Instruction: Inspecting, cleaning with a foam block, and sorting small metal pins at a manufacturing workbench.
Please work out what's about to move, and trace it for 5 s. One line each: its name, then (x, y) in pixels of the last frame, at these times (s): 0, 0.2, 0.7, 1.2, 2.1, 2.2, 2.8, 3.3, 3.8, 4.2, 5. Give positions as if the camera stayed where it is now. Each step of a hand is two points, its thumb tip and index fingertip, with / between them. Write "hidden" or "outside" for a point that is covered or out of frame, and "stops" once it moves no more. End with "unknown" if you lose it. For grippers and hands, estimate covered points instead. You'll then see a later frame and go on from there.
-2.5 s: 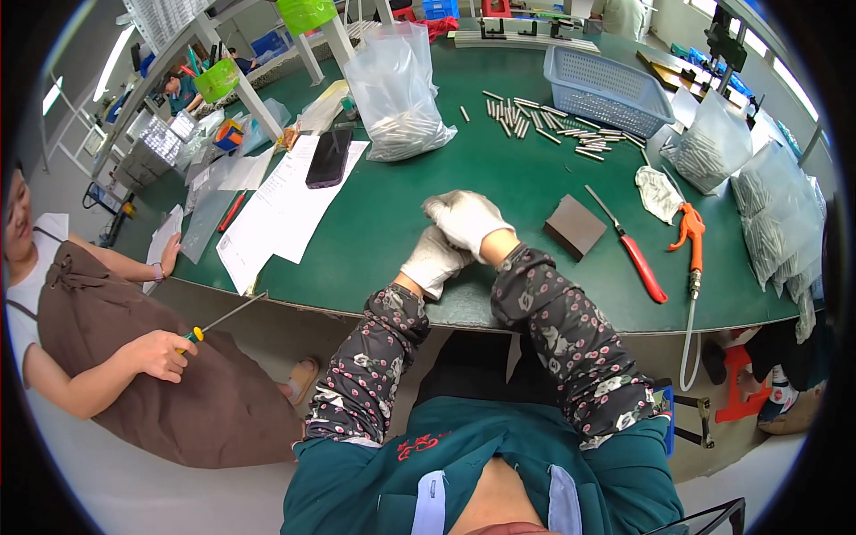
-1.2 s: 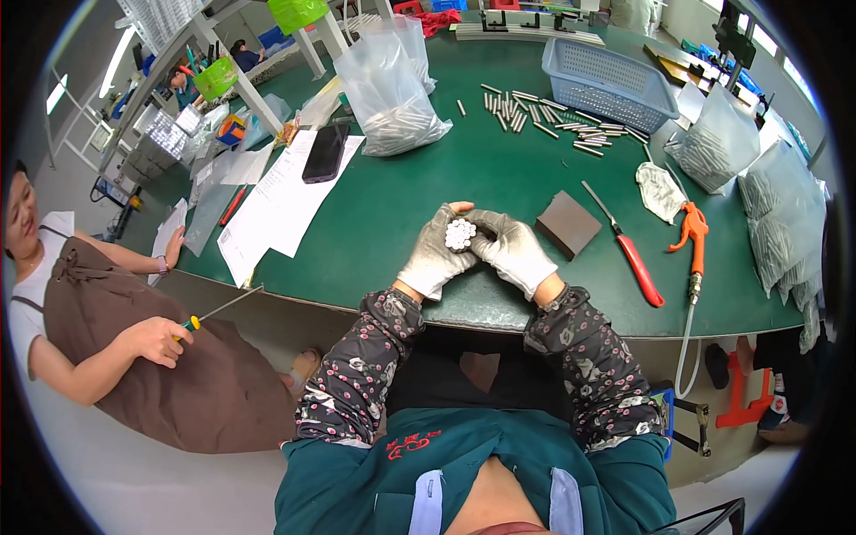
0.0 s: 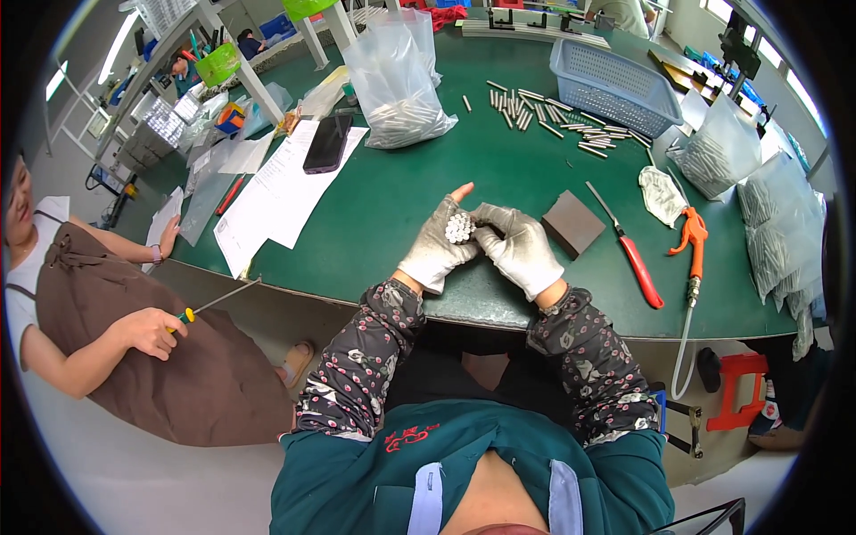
dark brown foam block: (572, 223) (552, 220) (497, 214) (535, 177) (542, 204) (541, 205) (525, 185) (536, 178) (546, 189) (506, 183) (546, 203)
left hand: (483, 253)/(470, 186) (480, 252)/(466, 186) (479, 248)/(463, 183) (482, 250)/(465, 183) (481, 250)/(466, 182) (480, 250)/(465, 182) (483, 250)/(464, 182) (480, 252)/(455, 180) stops
right hand: (483, 231)/(478, 214) (532, 223)/(542, 189) (508, 248)/(512, 202) (522, 203)/(528, 174) (538, 226)/(544, 195) (537, 227)/(544, 195) (521, 221)/(523, 182) (522, 208)/(526, 175) (537, 204)/(545, 182) (506, 212)/(510, 186) (530, 226)/(540, 193)

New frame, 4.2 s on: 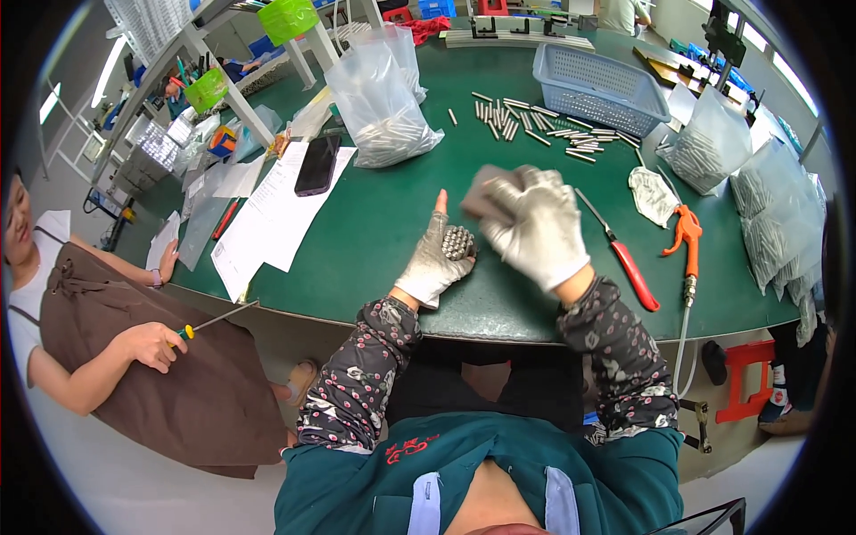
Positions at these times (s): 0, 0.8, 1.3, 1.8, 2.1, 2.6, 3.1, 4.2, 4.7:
bundle of metal pins: (457, 243) (455, 243) (443, 249) (442, 249) (442, 247) (443, 247) (447, 251) (433, 254) (437, 252)
dark brown foam block: (492, 195) (535, 212) (545, 213) (545, 213) (545, 213) (545, 213) (545, 213) (545, 213) (535, 205)
left hand: (471, 264)/(440, 194) (472, 267)/(444, 191) (469, 277)/(434, 191) (466, 281)/(438, 193) (468, 278)/(436, 191) (466, 279)/(442, 195) (465, 281)/(443, 196) (465, 281)/(432, 202) (459, 275)/(433, 197)
right hand: (494, 223)/(497, 197) (520, 235)/(529, 202) (444, 263)/(450, 232) (443, 264)/(450, 232) (445, 263)/(450, 230) (450, 265)/(450, 230) (449, 265)/(450, 232) (443, 265)/(436, 234) (520, 233)/(523, 200)

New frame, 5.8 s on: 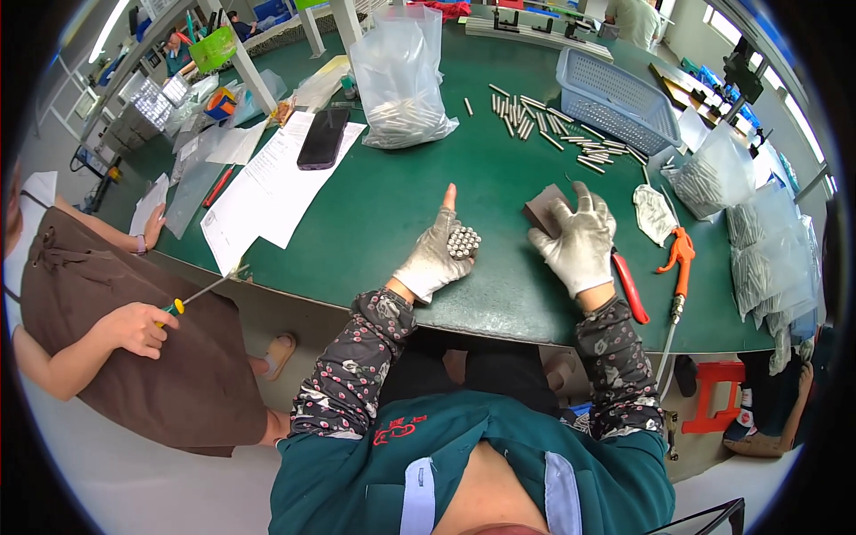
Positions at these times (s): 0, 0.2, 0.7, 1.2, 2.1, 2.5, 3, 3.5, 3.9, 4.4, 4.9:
bundle of metal pins: (463, 242) (459, 242) (472, 234) (486, 226) (404, 36) hidden hidden hidden hidden hidden hidden
dark brown foam block: (548, 210) (550, 217) (550, 217) (550, 217) (550, 217) (550, 217) (550, 217) (574, 195) (660, 220) hidden hidden
left hand: (468, 264)/(446, 185) (470, 269)/(442, 187) (455, 291)/(440, 220) (455, 278)/(435, 207) (442, 218)/(447, 201) (448, 222)/(452, 208) (439, 218)/(444, 207) (420, 214)/(426, 202) (414, 214)/(420, 200) (411, 218)/(419, 204) (408, 220)/(417, 206)
right hand: (539, 228)/(555, 202) (445, 257)/(475, 211) (419, 258)/(433, 246) (488, 193)/(491, 204) outside/(402, 3) (407, 74)/(412, 67) (452, 31)/(462, 25) (578, 222)/(587, 190) (652, 230)/(662, 216) (646, 185)/(647, 184) (640, 167)/(636, 164)

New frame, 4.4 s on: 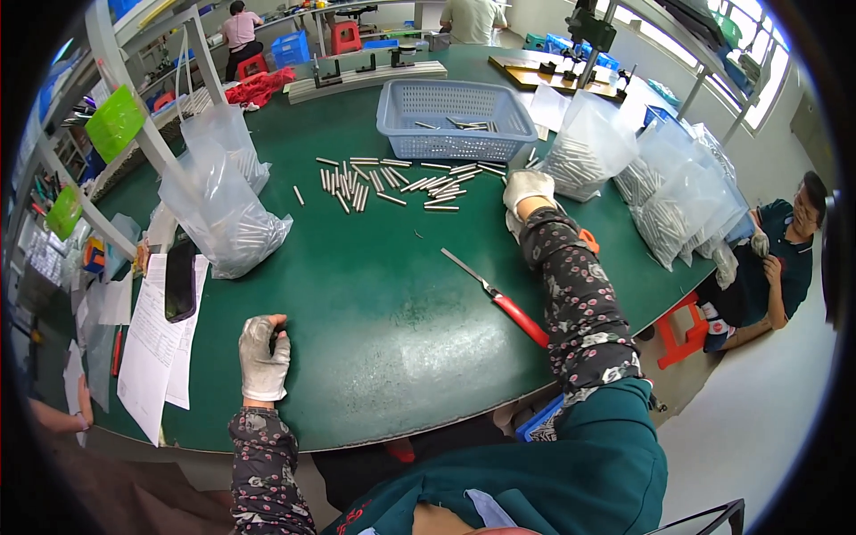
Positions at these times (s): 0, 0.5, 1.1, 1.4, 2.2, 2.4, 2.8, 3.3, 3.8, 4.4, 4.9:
handful of metal pins: hidden hidden (493, 190) (404, 271) (389, 320) (383, 325) (389, 325) (391, 332) hidden hidden hidden
left hand: (280, 336)/(280, 321) (277, 341)/(279, 325) (280, 334)/(280, 319) (283, 326)/(281, 312) (384, 336)/(375, 320) (379, 336)/(372, 327) (373, 330)/(369, 325) (401, 341)/(373, 308) (416, 361)/(405, 312) (413, 363)/(408, 327) (414, 364)/(409, 330)
right hand: (512, 189)/(514, 187) (500, 173)/(496, 170) (498, 199)/(504, 194) (421, 281)/(420, 278) (412, 313)/(402, 300) (402, 325)/(397, 314) (410, 323)/(412, 318) (436, 276)/(436, 272) (441, 284)/(435, 276) (459, 195)/(446, 178) (462, 216)/(452, 199)

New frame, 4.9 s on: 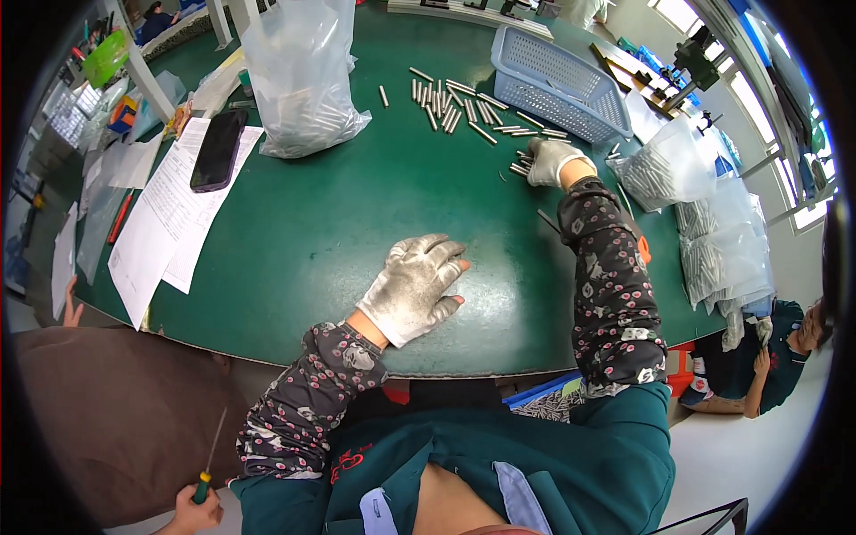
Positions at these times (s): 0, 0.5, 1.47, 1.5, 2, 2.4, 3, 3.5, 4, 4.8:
handful of metal pins: hidden (473, 259) (473, 263) (473, 263) (473, 265) (471, 265) (471, 261) (492, 277) (475, 254) (454, 268)
left hand: (456, 304)/(464, 267) (455, 291)/(454, 213) (451, 279)/(452, 268) (450, 277)/(452, 266) (451, 281)/(452, 268) (454, 283)/(450, 271) (455, 296)/(452, 282) (472, 276)/(474, 249) (447, 269)/(446, 256) (439, 300)/(430, 234)
right hand: (538, 178)/(532, 158) (490, 256)/(472, 240) (484, 289)/(480, 273) (485, 289)/(481, 273) (493, 293)/(486, 284) (516, 302)/(503, 292) (489, 287)/(506, 274) (503, 297)/(512, 278) (473, 268)/(491, 227) (456, 293)/(473, 249)

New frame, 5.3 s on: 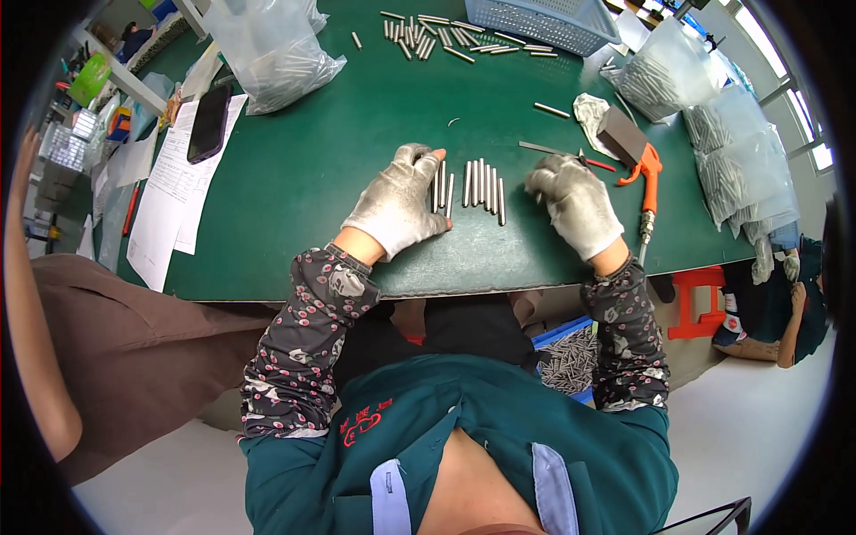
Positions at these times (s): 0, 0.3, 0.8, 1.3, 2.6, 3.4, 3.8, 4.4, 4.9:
handful of metal pins: (469, 187) (476, 190) (439, 211) (455, 232) (458, 252) (460, 245) stops
few loose metal pins: hidden hidden hidden hidden hidden (549, 102) (550, 101) (549, 90) (529, 94)
left hand: (447, 225)/(438, 156) (455, 230)/(457, 151) (424, 246)/(431, 186) (464, 263)/(462, 191) (459, 288)/(476, 231) (458, 278)/(469, 230) stops
right hand: (547, 194)/(530, 184) (510, 220)/(502, 166) (453, 240)/(444, 183) (559, 111)/(548, 103) (594, 73)/(598, 66) (562, 105)/(543, 91) (555, 107)/(550, 90) (569, 101)/(562, 86) (538, 88)/(538, 86)

